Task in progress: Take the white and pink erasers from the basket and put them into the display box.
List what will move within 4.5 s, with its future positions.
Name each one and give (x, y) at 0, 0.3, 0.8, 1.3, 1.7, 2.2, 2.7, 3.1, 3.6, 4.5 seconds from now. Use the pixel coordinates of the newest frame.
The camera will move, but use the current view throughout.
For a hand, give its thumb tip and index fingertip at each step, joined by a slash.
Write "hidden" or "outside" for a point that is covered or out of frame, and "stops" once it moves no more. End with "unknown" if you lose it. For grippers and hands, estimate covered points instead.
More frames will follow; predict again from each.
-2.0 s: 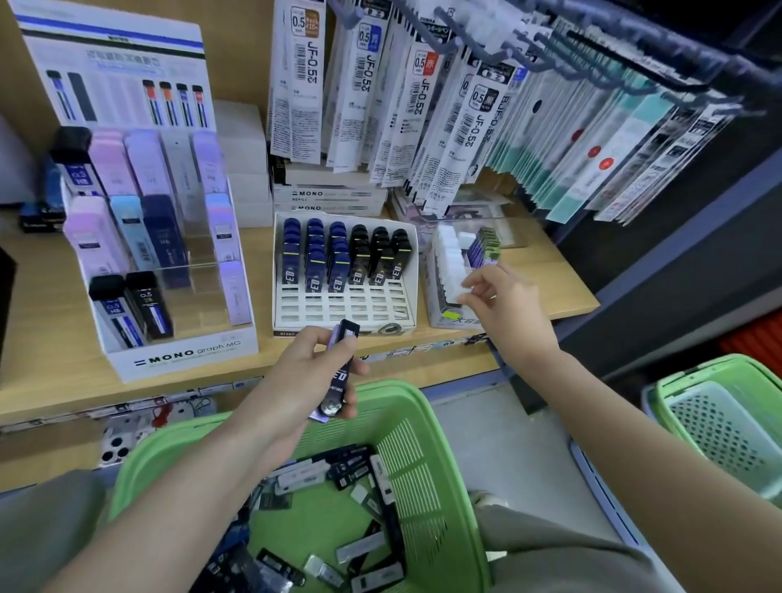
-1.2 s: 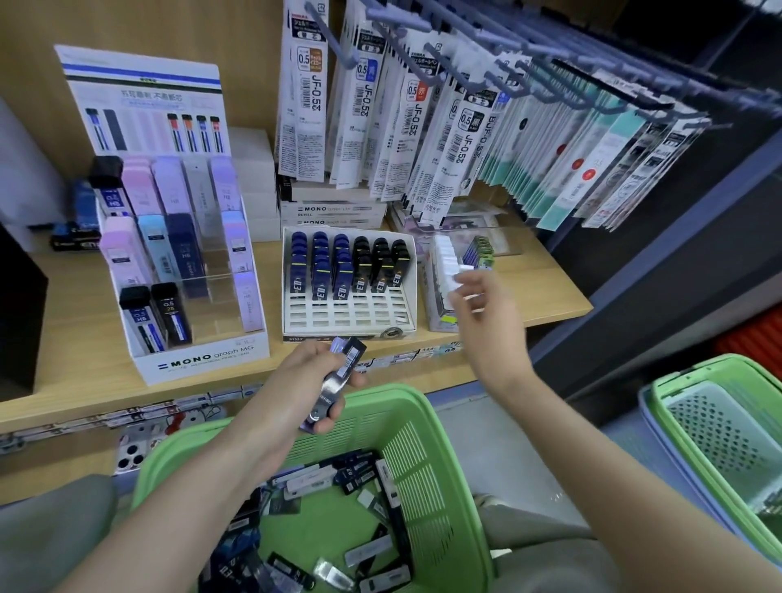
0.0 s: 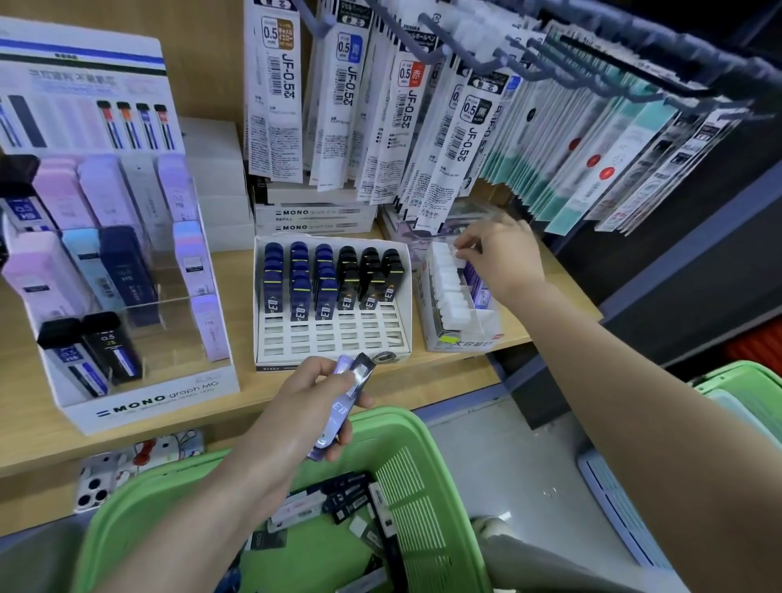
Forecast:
black lead case with yellow stripe: (349, 389) (346, 376) (336, 376) (323, 376) (365, 314) (399, 289) stops
purple lead case: (331, 410) (332, 395) (315, 367) (255, 358) (248, 350) (261, 346) (274, 350) (277, 369) (285, 414) (264, 427)
left hand: (350, 371)/(357, 379) (339, 359)/(350, 368) (354, 361)/(342, 351) (300, 353)/(282, 341) (252, 349)/(266, 347) (267, 347)/(281, 348) (280, 345)/(296, 348) (276, 353)/(306, 351) (289, 417)/(283, 414) (274, 429)/(264, 432)
right hand: (462, 242)/(459, 237) (479, 238)/(472, 217) (348, 353)/(352, 345) (323, 399)/(326, 379) (360, 308)/(369, 293) (407, 285)/(397, 277) (398, 280)/(398, 267) (399, 272)/(401, 254) (291, 389)/(282, 375) (263, 429)/(245, 431)

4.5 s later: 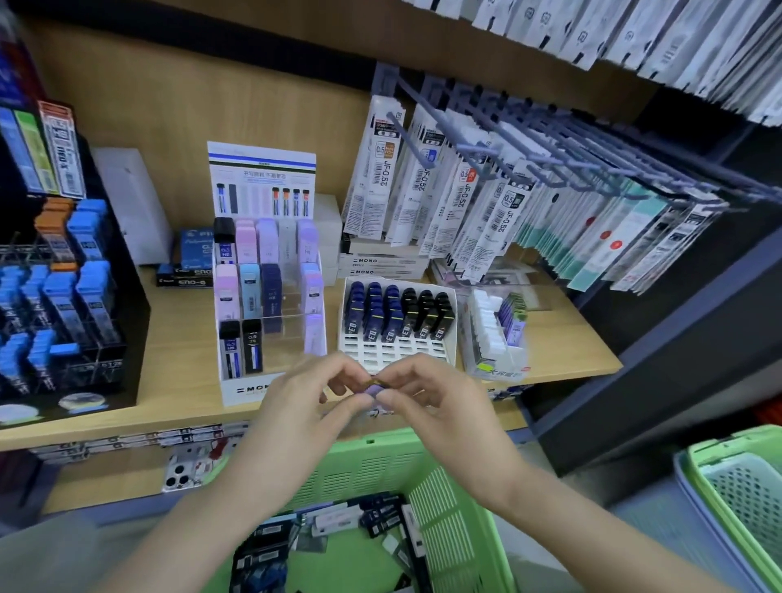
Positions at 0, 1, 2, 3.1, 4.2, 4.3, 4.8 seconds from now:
purple lead case: (373, 391) (539, 319) (517, 332) stops
lilac MONO lead case: hidden hidden hidden outside (338, 577) (320, 584) (298, 565)
lilac MONO lead case: hidden hidden hidden outside (329, 561) (311, 562) (286, 538)
black lead case with yellow stripe: hidden hidden hidden outside (316, 545) (311, 536) (290, 504)
left hand: (376, 395)/(376, 392) (503, 344)/(508, 325) (490, 345)/(489, 333) outside/(325, 588) (332, 532)/(315, 542) (323, 531)/(322, 546) (303, 517)/(305, 523)
right hand: (373, 392)/(371, 385) (558, 299)/(552, 289) (533, 328)/(534, 312) outside (331, 563)/(328, 553) (322, 564)/(313, 551) outside

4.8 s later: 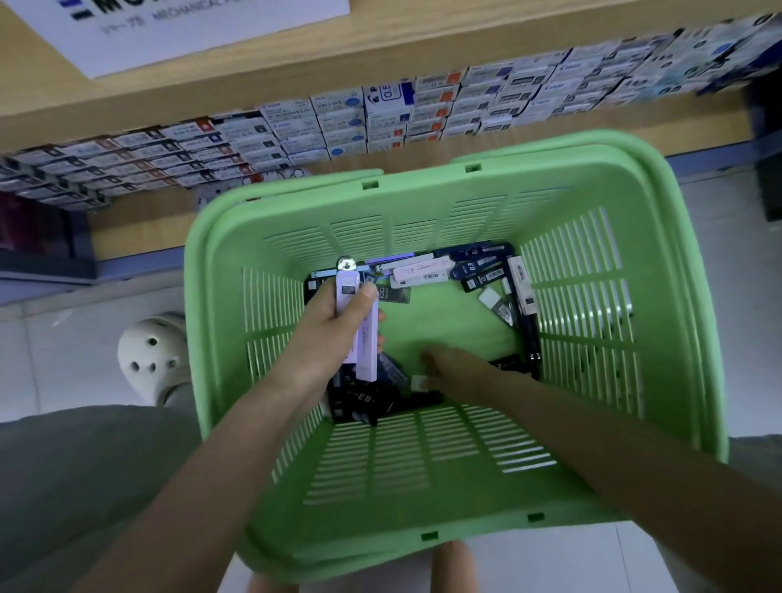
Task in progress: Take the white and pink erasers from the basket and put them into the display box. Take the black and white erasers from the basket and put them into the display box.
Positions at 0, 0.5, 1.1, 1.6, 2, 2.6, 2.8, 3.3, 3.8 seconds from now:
grey lead case with white cap: (422, 383) (396, 366) (377, 391) (419, 363) (417, 549) hidden hidden hidden hidden
grey lead case with white cap: hidden hidden hidden (365, 386) (362, 393) (491, 355) (704, 227) outside outside
black lead case with yellow stripe: hidden hidden hidden (406, 332) (373, 355) (531, 252) hidden hidden outside
lilac MONO lead case: (368, 336) (338, 344) (331, 363) (326, 400) (334, 431) (389, 392) (559, 221) outside outside
lilac MONO lead case: (348, 306) (315, 314) (308, 328) (299, 370) (293, 370) (276, 183) hidden hidden hidden
black lead case with yellow stripe: (347, 265) (312, 269) (307, 281) (295, 299) (281, 320) hidden hidden hidden hidden
left hand: (368, 283)/(373, 287) (339, 290)/(345, 298) (334, 302)/(339, 312) (362, 349)/(341, 352) (380, 331)/(362, 362) (569, 145)/(472, 219) unknown
right hand: (421, 380)/(427, 365) (406, 360)/(406, 360) (380, 406)/(393, 406) (412, 350)/(416, 369) (380, 384)/(370, 404) (772, 170)/(693, 242) unknown

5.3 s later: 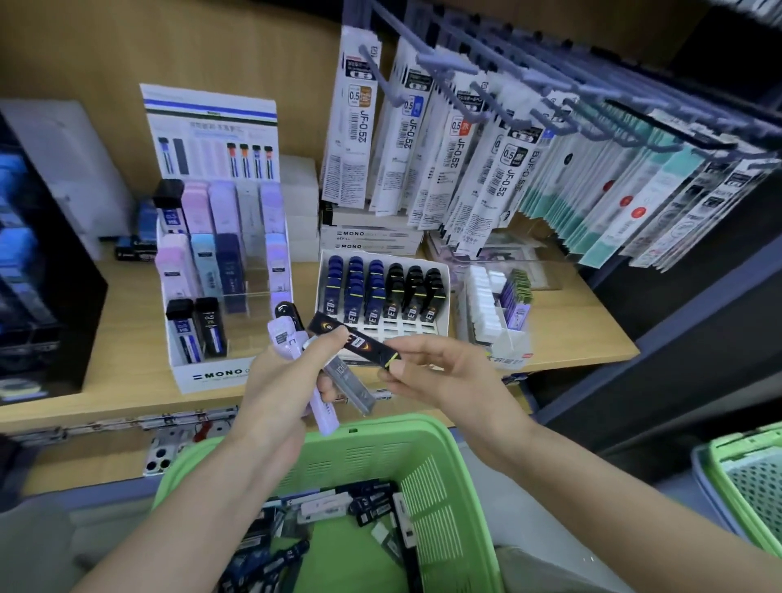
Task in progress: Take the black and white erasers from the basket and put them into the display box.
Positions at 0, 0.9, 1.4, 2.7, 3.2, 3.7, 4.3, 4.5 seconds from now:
grey lead case with white cap: (347, 383) (314, 382) (324, 386) (365, 358) (544, 306) (511, 286) (498, 290) (498, 289)
black lead case with yellow stripe: (354, 341) (402, 305) stops
lilac MONO lead case: (318, 397) (283, 396) (294, 400) (315, 402) (385, 392) (412, 391) (416, 391) (428, 386)
lilac MONO lead case: (290, 346) (253, 353) (266, 356) (285, 355) (365, 358) (397, 358) (402, 358) (411, 358)
black lead case with yellow stripe: (287, 314) (250, 322) (263, 326) (284, 320) (362, 317) (400, 322) (404, 323) (409, 324)
left hand: (347, 325)/(328, 351) (314, 334)/(302, 342) (321, 339)/(310, 343) (346, 335)/(337, 346) (402, 339)/(398, 348) (432, 344)/(428, 347) (438, 347)/(431, 350) (446, 342)/(443, 353)
right hand: (389, 366)/(383, 348) (421, 294)/(417, 285) (413, 293)/(404, 283) (361, 370)/(364, 369) (525, 304)/(549, 287) (508, 276)/(513, 266) (504, 280)/(495, 273) (508, 280)/(497, 270)

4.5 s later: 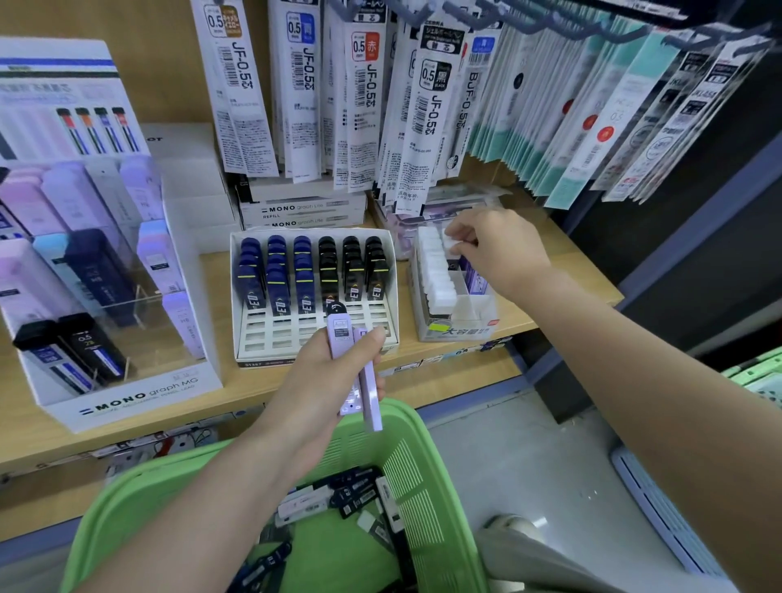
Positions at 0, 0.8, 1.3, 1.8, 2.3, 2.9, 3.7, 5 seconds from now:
lilac MONO lead case: (368, 380) (324, 344) (267, 345) (41, 418) (59, 286) (182, 325) hidden (183, 319)
lilac MONO lead case: (343, 350) (284, 348) (177, 368) outside outside outside outside (180, 335)
black lead case with yellow stripe: (336, 309) (308, 355) (165, 325) outside outside outside outside outside
left hand: (383, 324)/(383, 337) (297, 304)/(321, 307) (243, 325)/(249, 342) (13, 384)/outside outside outside outside outside
right hand: (462, 237)/(449, 228) (317, 379)/(334, 331) (283, 362)/(244, 327) outside (46, 250)/(28, 236) (169, 310)/(170, 295) outside (169, 311)/(166, 301)

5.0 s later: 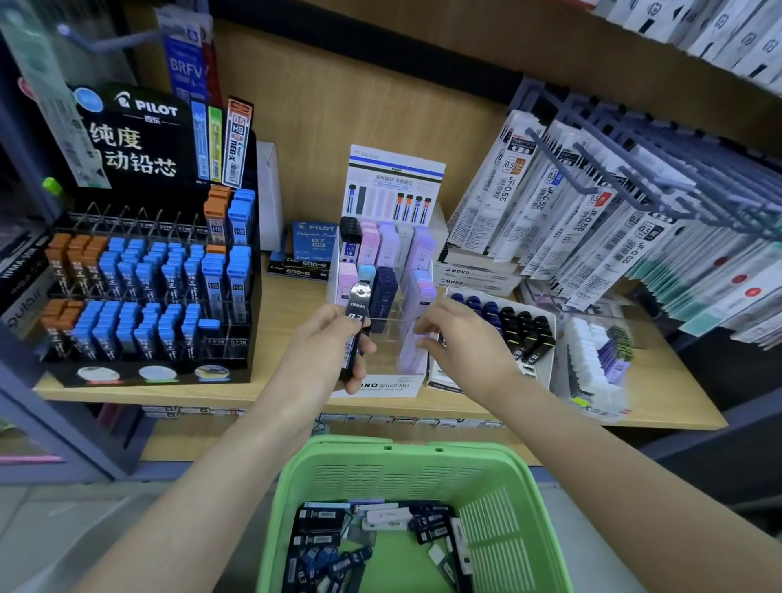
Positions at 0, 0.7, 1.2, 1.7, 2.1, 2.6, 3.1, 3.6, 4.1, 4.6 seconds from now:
black lead case with yellow stripe: (353, 330) (396, 357) (445, 382) (519, 441) (575, 371) (531, 353) (522, 353) (523, 352) (523, 352) hidden
left hand: (354, 321)/(369, 326) (391, 359)/(389, 347) (438, 380)/(437, 363) (526, 446)/(523, 439) (519, 388)/(518, 366) (498, 400)/(509, 374) (498, 402)/(512, 373) (451, 480)/(460, 463) (360, 539)/(347, 500) (343, 557)/(326, 511)
right hand: (422, 334)/(417, 326) (417, 357)/(416, 341) (475, 411)/(482, 367) (553, 439)/(554, 429) (597, 367)/(597, 365) (548, 342)/(538, 331) (535, 344)/(533, 335) (520, 451)/(513, 441) (433, 530)/(429, 497) (416, 543)/(420, 508)

